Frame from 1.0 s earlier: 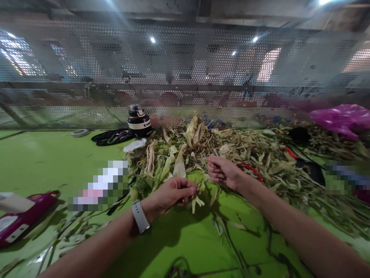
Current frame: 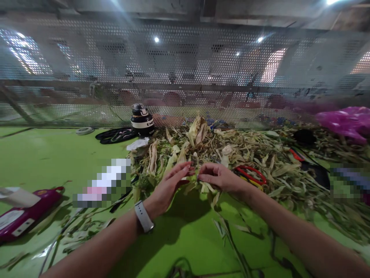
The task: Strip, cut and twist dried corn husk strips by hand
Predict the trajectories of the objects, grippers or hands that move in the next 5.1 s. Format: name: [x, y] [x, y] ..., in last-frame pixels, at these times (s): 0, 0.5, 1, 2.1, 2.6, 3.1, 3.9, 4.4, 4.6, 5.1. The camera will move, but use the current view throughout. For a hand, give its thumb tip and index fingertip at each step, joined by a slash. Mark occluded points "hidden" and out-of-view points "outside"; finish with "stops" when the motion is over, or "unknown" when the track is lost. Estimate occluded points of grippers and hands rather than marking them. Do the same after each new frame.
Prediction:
pale corn husk strip: [197, 179] [202, 177] [200, 175] [187, 173] [184, 171] [185, 170] [185, 170] [185, 168] [185, 168] [182, 165]
black-handled scissors: hidden hidden hidden [236, 179] [236, 179] [236, 179] [235, 175] [234, 172] [225, 185] [214, 181]
left hand: [190, 170]/[194, 166] [200, 182]/[198, 180] [186, 170]/[197, 174] [190, 172]/[188, 168] [186, 169]/[184, 164] [187, 169]/[185, 164] [188, 170]/[185, 164] [188, 169]/[186, 163] [189, 169]/[186, 161] [186, 166]/[180, 157]
right hand: [197, 178]/[201, 180] [200, 171]/[204, 172] [207, 163]/[210, 165] [234, 142]/[233, 139] [231, 180]/[240, 178] [251, 159]/[252, 162] [246, 183]/[247, 182] [248, 183]/[244, 177] [233, 197]/[229, 187] [216, 189]/[222, 183]

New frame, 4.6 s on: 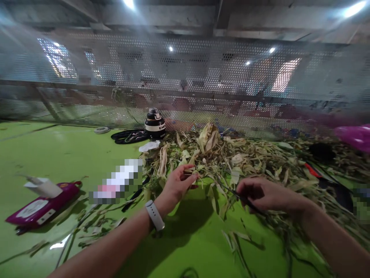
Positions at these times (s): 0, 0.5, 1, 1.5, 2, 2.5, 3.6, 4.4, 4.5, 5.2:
pale corn husk strip: [196, 174] [193, 171] [198, 174] [199, 173] [193, 168] [195, 170] [194, 170] [203, 181] [204, 181] [207, 187]
black-handled scissors: [239, 196] [227, 190] [225, 188] [226, 187] [227, 190] [227, 191] [225, 187] [221, 188] [221, 187] [221, 184]
left hand: [200, 176]/[196, 168] [197, 172]/[191, 163] [202, 178]/[196, 166] [202, 178]/[197, 167] [198, 175]/[191, 159] [200, 178]/[193, 158] [196, 170]/[189, 160] [208, 186]/[201, 169] [209, 188]/[203, 171] [212, 191]/[206, 175]
right hand: [246, 209]/[240, 198] [227, 199]/[232, 194] [224, 196]/[232, 191] [226, 195]/[234, 192] [226, 199]/[235, 197] [225, 199]/[234, 198] [230, 191]/[232, 189] [229, 191]/[228, 191] stops

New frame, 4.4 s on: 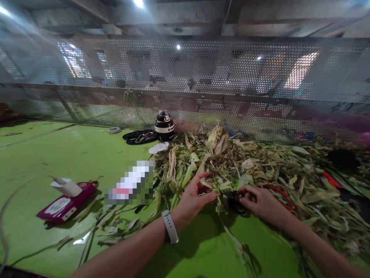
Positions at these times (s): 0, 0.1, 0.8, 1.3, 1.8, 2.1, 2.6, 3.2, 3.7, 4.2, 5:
pale corn husk strip: [213, 188] [214, 188] [217, 194] [222, 199] [220, 205] [216, 191] [212, 181] [208, 175] [214, 189] stops
black-handled scissors: [231, 196] [232, 196] [232, 195] [234, 195] [238, 197] [234, 197] [238, 196] [242, 196] [240, 200] stops
left hand: [219, 194]/[211, 175] [220, 196]/[213, 177] [223, 200]/[216, 181] [225, 209]/[222, 187] [226, 210]/[222, 209] [218, 189]/[215, 188] [213, 184]/[211, 183] [209, 177]/[206, 180] [219, 190]/[215, 191] [220, 192]/[217, 194] [218, 189]/[214, 188]
right hand: [239, 199]/[238, 198] [239, 198]/[238, 198] [239, 198]/[238, 200] [239, 199]/[233, 201] [241, 194]/[238, 192] [243, 201]/[243, 198] [248, 205]/[245, 202] [244, 207]/[250, 209] [238, 214]/[243, 211] [239, 214]/[243, 214] [234, 211]/[241, 210]

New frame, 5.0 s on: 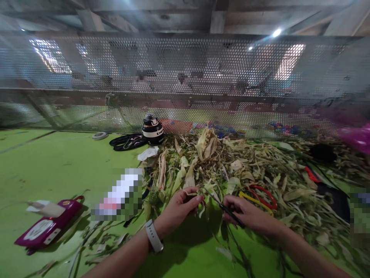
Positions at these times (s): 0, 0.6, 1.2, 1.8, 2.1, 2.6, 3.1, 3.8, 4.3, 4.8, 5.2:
pale corn husk strip: [201, 196] [201, 198] [200, 196] [200, 196] [200, 197] [201, 201] [201, 201] [211, 211] [212, 209] [211, 202] [213, 209]
black-handled scissors: [224, 208] [224, 210] [223, 210] [223, 205] [227, 194] [226, 196] [221, 196] [219, 193] stops
left hand: [204, 198]/[202, 195] [205, 200]/[202, 196] [204, 198]/[201, 195] [205, 198]/[202, 196] [205, 201]/[204, 195] [208, 205]/[204, 200] [208, 206]/[205, 199] [213, 215]/[213, 209] [211, 211]/[212, 206] [203, 200]/[207, 200] [211, 211]/[214, 217]
right hand: [220, 217]/[228, 215] [219, 220]/[228, 216] [218, 218]/[227, 216] [218, 212]/[229, 211] [223, 198]/[229, 199] [226, 199]/[232, 203] [225, 200]/[230, 202] [217, 219]/[221, 225] [215, 217]/[215, 213] [218, 206]/[221, 211] [217, 211]/[221, 215]

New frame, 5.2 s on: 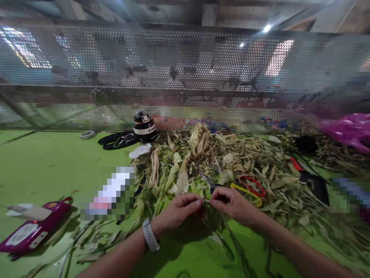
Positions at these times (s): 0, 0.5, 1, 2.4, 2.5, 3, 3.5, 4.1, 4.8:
pale corn husk strip: [205, 201] [196, 195] [193, 188] [197, 187] [197, 187] [193, 182] [189, 179] [187, 176] [191, 182]
black-handled scissors: [212, 185] [214, 187] [223, 187] [221, 195] [221, 194] [223, 185] [219, 190] [212, 194] [215, 193]
left hand: [203, 202]/[206, 208] [193, 191]/[195, 190] [190, 187]/[191, 186] [194, 190]/[195, 184] [193, 191]/[195, 185] [190, 186]/[192, 177] [186, 179]/[182, 177] [184, 180]/[176, 177] [192, 188]/[185, 186]
right hand: [209, 202]/[213, 206] [220, 194]/[222, 191] [225, 191]/[225, 190] [217, 204]/[225, 201] [217, 203]/[226, 200] [218, 192]/[227, 192] [216, 202]/[226, 198] [210, 207]/[220, 207] [212, 202]/[219, 206]

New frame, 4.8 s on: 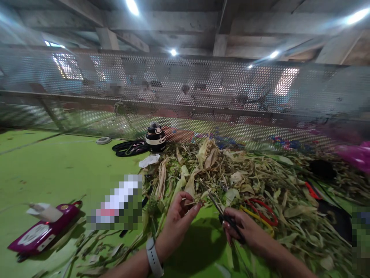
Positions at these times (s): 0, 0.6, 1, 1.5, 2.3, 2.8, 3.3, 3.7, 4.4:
pale corn husk strip: [198, 199] [201, 197] [202, 205] [198, 212] [210, 216] [211, 216] [201, 207] [192, 191] [200, 226]
black-handled scissors: [224, 215] [227, 211] [226, 223] [228, 231] [229, 240] stops
left hand: [199, 206]/[191, 203] [194, 200]/[192, 190] [197, 205]/[194, 197] [203, 210]/[199, 207] [206, 219]/[209, 217] [206, 219]/[207, 225] [202, 204]/[197, 223] [191, 194]/[192, 209] [205, 216]/[206, 219]
right hand: [219, 225]/[226, 230] [222, 217]/[230, 219] [230, 235]/[228, 219] [231, 239]/[231, 227] [213, 213]/[220, 225] [221, 204]/[224, 224] [224, 194]/[233, 212] [237, 185]/[250, 204] [216, 204]/[217, 211]

